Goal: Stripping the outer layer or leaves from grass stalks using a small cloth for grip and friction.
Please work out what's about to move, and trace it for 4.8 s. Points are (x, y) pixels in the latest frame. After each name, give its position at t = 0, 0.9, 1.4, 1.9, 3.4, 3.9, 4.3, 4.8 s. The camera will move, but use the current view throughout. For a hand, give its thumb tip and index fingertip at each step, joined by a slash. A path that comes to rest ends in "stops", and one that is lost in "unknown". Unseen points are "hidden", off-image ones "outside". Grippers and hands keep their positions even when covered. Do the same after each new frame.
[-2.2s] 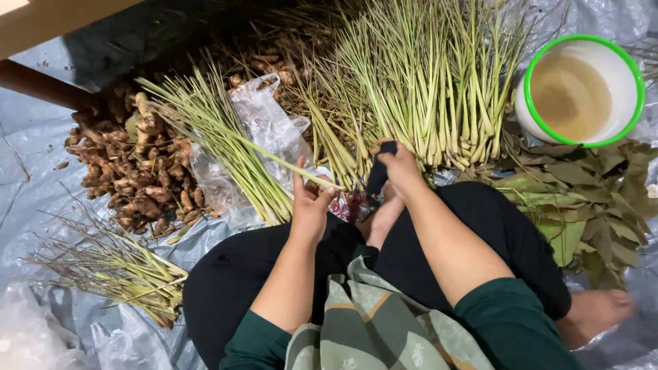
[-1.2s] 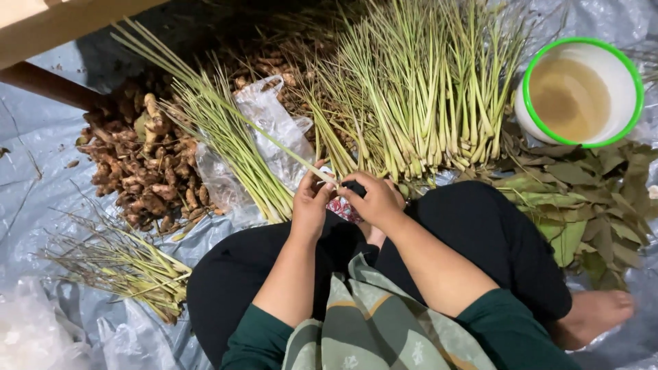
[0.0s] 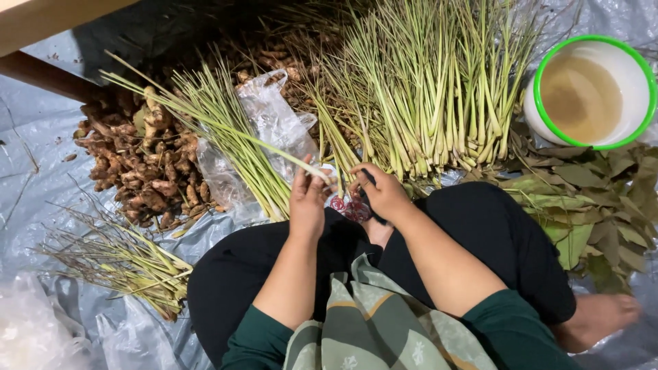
pale green lemongrass stalk: (247, 137) (360, 106) (307, 105) (395, 112) (384, 120) (396, 155) (410, 167) (428, 177)
small black cloth: (367, 185) (360, 176) (353, 162) (366, 169) (369, 180) (391, 163) (414, 155) (458, 141)
left hand: (319, 177)/(309, 155) (352, 192)/(345, 184) (342, 183)/(340, 174) (350, 188)/(345, 183) (362, 205)/(365, 206) (381, 230)/(383, 215) (379, 222)/(381, 218) (367, 242)/(368, 241)
right hand: (360, 173)/(351, 173) (362, 171)/(352, 157) (376, 172)/(368, 152) (386, 151)/(376, 146) (373, 156)/(368, 169) (398, 142)/(391, 154) (431, 124)/(424, 136) (481, 121)/(475, 124)

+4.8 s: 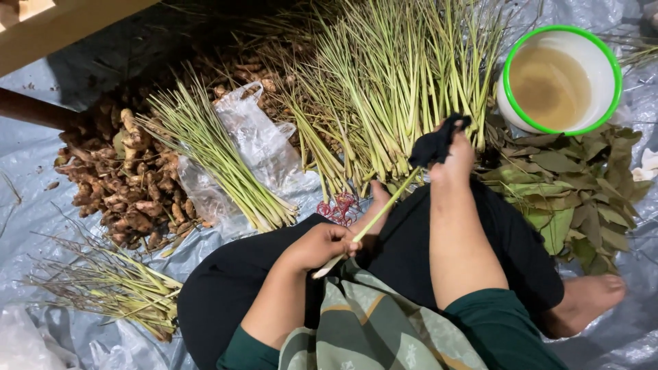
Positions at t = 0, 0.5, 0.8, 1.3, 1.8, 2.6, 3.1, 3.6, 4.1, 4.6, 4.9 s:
pale green lemongrass stalk: (409, 180) (338, 164) (332, 161) (330, 153) (361, 159) (400, 167) (327, 161) (370, 142) (267, 142) (222, 181) (222, 184)
small black cloth: (436, 143) (393, 155) (367, 163) (325, 185) (350, 172) (411, 137) (392, 142) (350, 183) (332, 206) (317, 214) (317, 210)
left hand: (353, 248)/(355, 248) (338, 217)/(334, 215) (338, 208)/(331, 208) (344, 216)/(334, 210) (351, 227)/(351, 220) (354, 238)/(360, 232) (325, 211)/(330, 202) (350, 231)/(352, 227) (301, 204)/(304, 196) (265, 195)/(267, 190) (265, 193)/(265, 188)
right hand: (456, 123)/(450, 126) (405, 126)/(397, 134) (385, 152)/(374, 150) (330, 189)/(331, 184) (359, 162)/(359, 163) (436, 121)/(432, 131) (421, 128)/(405, 134) (366, 168)/(360, 166) (327, 202)/(334, 201) (318, 220)/(329, 224) (320, 217)/(338, 222)

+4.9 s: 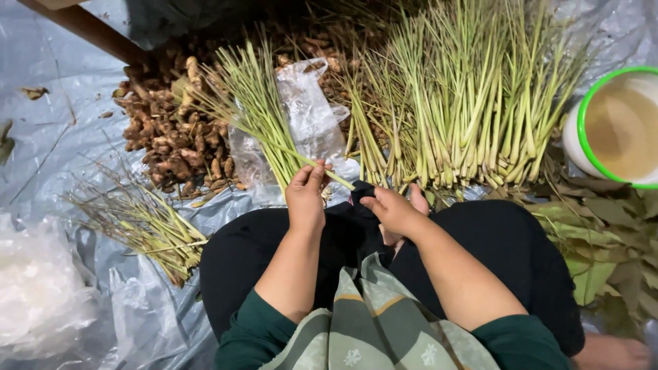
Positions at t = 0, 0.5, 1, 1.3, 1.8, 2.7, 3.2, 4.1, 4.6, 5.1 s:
pale green lemongrass stalk: (280, 147) (229, 127) hidden hidden hidden hidden hidden hidden hidden hidden
small black cloth: (362, 194) (409, 176) (413, 178) (526, 160) (467, 171) (468, 197) (390, 203) (406, 196) (402, 197) (396, 215)
green lemongrass stalk: hidden hidden hidden hidden hidden (528, 89) (316, 131) (304, 151) (310, 136) (315, 134)
left hand: (319, 165)/(320, 160) (259, 157)/(259, 157) (273, 159)/(265, 154) (261, 160)/(257, 159) (278, 150)/(288, 162) (326, 167)/(327, 167) (379, 191)/(376, 180) (373, 182)/(373, 176) (368, 181)/(366, 174) (373, 188)/(372, 173)
right hand: (363, 201)/(378, 211) (418, 151)/(413, 165) (422, 158)/(415, 161) (582, 144)/(546, 132) (455, 170)/(455, 170) (482, 166)/(478, 167) (378, 203)/(384, 196) (385, 191)/(389, 187) (384, 193)/(389, 191) (389, 190)/(394, 203)

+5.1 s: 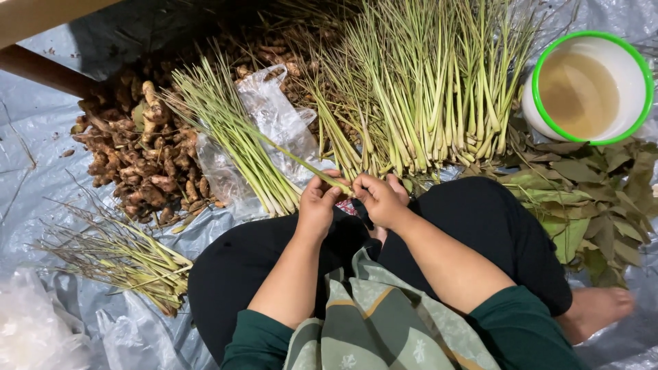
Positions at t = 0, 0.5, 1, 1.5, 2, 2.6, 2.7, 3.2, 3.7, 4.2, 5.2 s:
small black cloth: (363, 211) (365, 208) (368, 206) (371, 176) (391, 175) (389, 189) (390, 187) (397, 183) (396, 188) (381, 191) (368, 189)
green lemongrass stalk: (269, 142) (270, 139) (229, 130) (298, 96) (356, 110) (403, 121) (406, 121) (416, 129) (404, 124) (371, 121) (288, 176)
thin dry outer leaf strip: hidden hidden hidden hidden hidden hidden hidden hidden (436, 115) (384, 156) (367, 146)
left hand: (339, 186)/(336, 171) (336, 185)/(332, 172) (294, 164)/(288, 149) (354, 191)/(342, 169) (362, 202)/(364, 185) (368, 217)/(373, 203) (369, 217)/(373, 202) (367, 220)/(372, 208) (367, 218)/(373, 206) (365, 210)/(369, 195) (355, 187)/(354, 186)
right hand: (352, 187)/(360, 199) (349, 190)/(357, 200) (351, 188)/(357, 193) (385, 159)/(381, 148) (383, 155)/(383, 146) (390, 158)/(384, 160) (393, 158)/(386, 162) (404, 152)/(399, 157) (400, 154)/(401, 156) (370, 182)/(370, 174) (361, 185)/(365, 173)

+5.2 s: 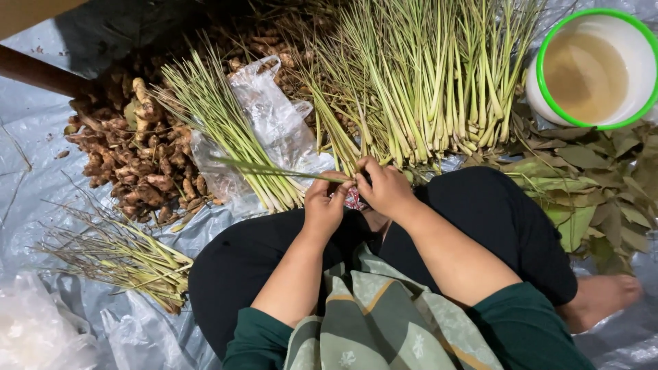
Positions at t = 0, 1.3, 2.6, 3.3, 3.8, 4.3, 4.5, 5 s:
small black cloth: (365, 183) (364, 190) (370, 194) (384, 174) (367, 186) stops
green lemongrass stalk: (283, 173) (265, 172) (252, 188) (239, 165) (254, 157) (256, 160) (256, 160) (255, 178)
thin dry outer leaf strip: (363, 139) (327, 161) (376, 138) (404, 125) hidden hidden hidden hidden
left hand: (351, 181)/(349, 181) (332, 180)/(334, 180) (332, 177)/(326, 176) (315, 175)/(295, 156) (327, 178)/(309, 152) (333, 180)/(318, 159) (335, 181)/(320, 160) (342, 185)/(333, 172)
right hand: (358, 179)/(362, 166) (345, 177)/(349, 176) (354, 171)/(354, 170) (388, 149)/(384, 149) (345, 185)/(347, 171) (347, 185)/(345, 179) (349, 186)/(347, 183) (355, 177)/(352, 178)

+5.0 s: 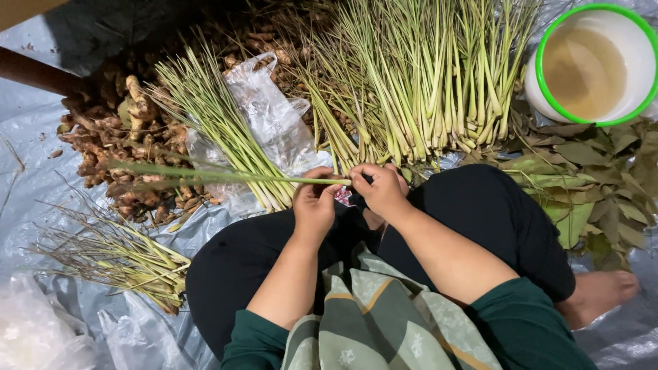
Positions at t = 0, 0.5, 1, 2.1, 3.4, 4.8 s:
small black cloth: (364, 187) (371, 189) (364, 189) (368, 162) (351, 184) (349, 176)
green lemongrass stalk: (252, 178) (247, 169) (245, 163) (288, 95) (359, 96) (360, 104)
left hand: (340, 185)/(331, 171) (332, 180)/(318, 159) (342, 184)/(331, 168) (344, 180)/(342, 159) (351, 188)/(351, 194) (353, 199)/(349, 196)
right hand: (352, 176)/(349, 178) (359, 164)/(355, 159) (350, 175)/(350, 179) (375, 161)/(382, 125) (353, 170)/(339, 180) (335, 174)/(349, 178)

